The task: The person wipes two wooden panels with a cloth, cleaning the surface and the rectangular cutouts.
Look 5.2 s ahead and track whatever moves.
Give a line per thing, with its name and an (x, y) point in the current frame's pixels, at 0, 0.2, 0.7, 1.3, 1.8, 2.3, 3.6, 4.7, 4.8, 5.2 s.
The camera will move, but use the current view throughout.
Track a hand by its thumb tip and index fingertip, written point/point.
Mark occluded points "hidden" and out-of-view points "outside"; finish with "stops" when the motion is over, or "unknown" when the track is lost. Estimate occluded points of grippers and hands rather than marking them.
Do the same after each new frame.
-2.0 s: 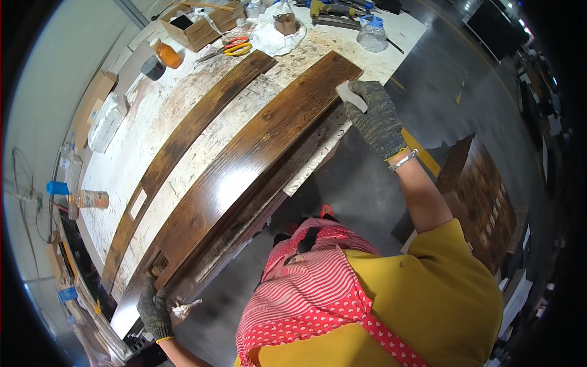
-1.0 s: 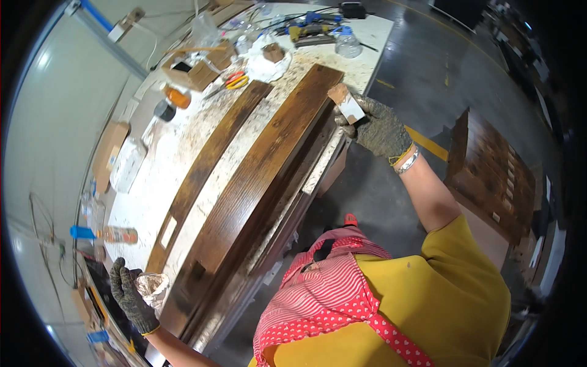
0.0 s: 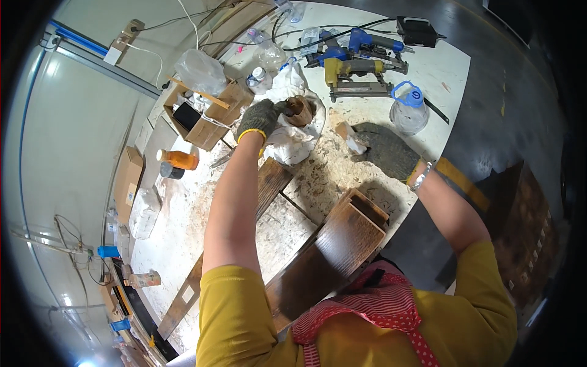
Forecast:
wide dark wooden panel with cutout: (316, 268) (316, 268) (316, 268) (316, 268) (316, 268) (316, 268) (316, 268) (252, 295) (250, 301) (233, 320)
stained white wiping rag: (278, 142) (281, 140) (278, 133) (279, 140) (287, 141) (292, 141) (212, 211) hidden hidden (195, 338)
small white sanding pad: (350, 139) (326, 117) (297, 103) (310, 112) (305, 112) (301, 112) (418, 202) (294, 323) (313, 307) (250, 352)
left hand: (281, 108)/(273, 111) (281, 110)/(277, 113) (274, 128)/(274, 117) (265, 125)/(271, 116) (273, 126)/(282, 115) (277, 128)/(285, 119) (196, 182)/(195, 174) (180, 333)/(176, 329) (180, 333)/(177, 329) (175, 336)/(172, 331)
right hand: (359, 137)/(350, 130) (334, 119)/(331, 118) (304, 108)/(301, 95) (310, 94)/(305, 100) (307, 101)/(302, 101) (306, 105)/(302, 99) (416, 215)/(421, 189) (300, 324)/(292, 317) (310, 312)/(304, 306) (258, 353)/(246, 348)

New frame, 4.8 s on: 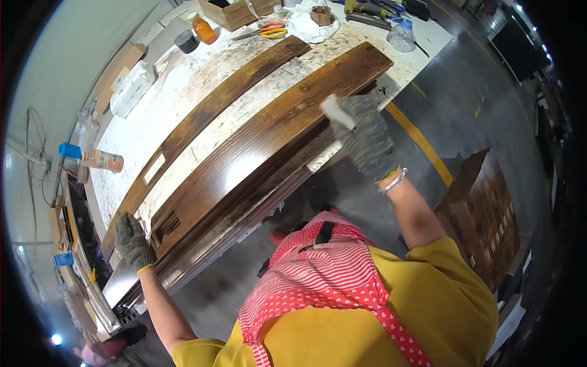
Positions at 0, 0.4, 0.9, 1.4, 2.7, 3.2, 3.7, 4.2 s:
wide dark wooden panel with cutout: (234, 165) (220, 170) (227, 170) (209, 195) (177, 211) (163, 226) (154, 244) (150, 251)
stained white wiping rag: hidden (146, 231) (125, 268) (126, 265) (122, 288) (117, 292) (111, 304) (116, 304)
small white sanding pad: (337, 111) (234, 205) (186, 238) (183, 240) (153, 266) (160, 257) (130, 285) (121, 298)
left hand: (131, 219)/(127, 216) (123, 224)/(121, 217) (110, 260)/(108, 257) (110, 258)/(108, 255) (107, 275)/(106, 272) (101, 279)/(99, 275) (104, 292)/(102, 284) (110, 292)/(106, 281)
right hand: (329, 126)/(328, 107) (244, 210)/(233, 190) (199, 248)/(188, 234) (193, 250)/(186, 237) (160, 272)/(151, 263) (163, 263)/(160, 255) (133, 288)/(129, 283) (126, 304)/(120, 298)

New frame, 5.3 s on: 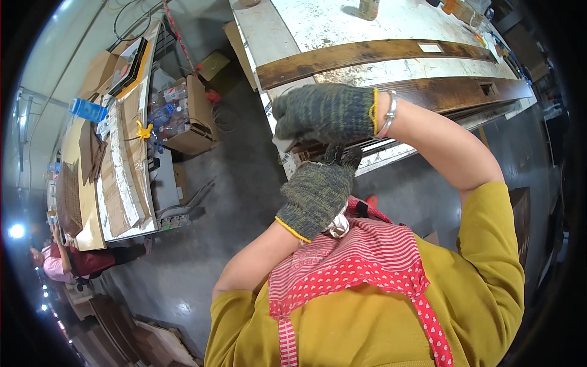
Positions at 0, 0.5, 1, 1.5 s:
wide dark wooden panel with cutout: (427, 94) (422, 92) (429, 93) (406, 102)
stained white wiping rag: (338, 223) (338, 223) (334, 221) (334, 210)
small white sanding pad: (283, 143) (284, 140) (317, 92) (413, 76)
left hand: (342, 174)/(352, 153) (342, 176)/(347, 160) (342, 170)/(343, 160) (333, 167)/(339, 149)
right hand: (299, 143)/(288, 136) (295, 118)/(282, 122) (315, 96)/(319, 92) (412, 80)/(414, 79)

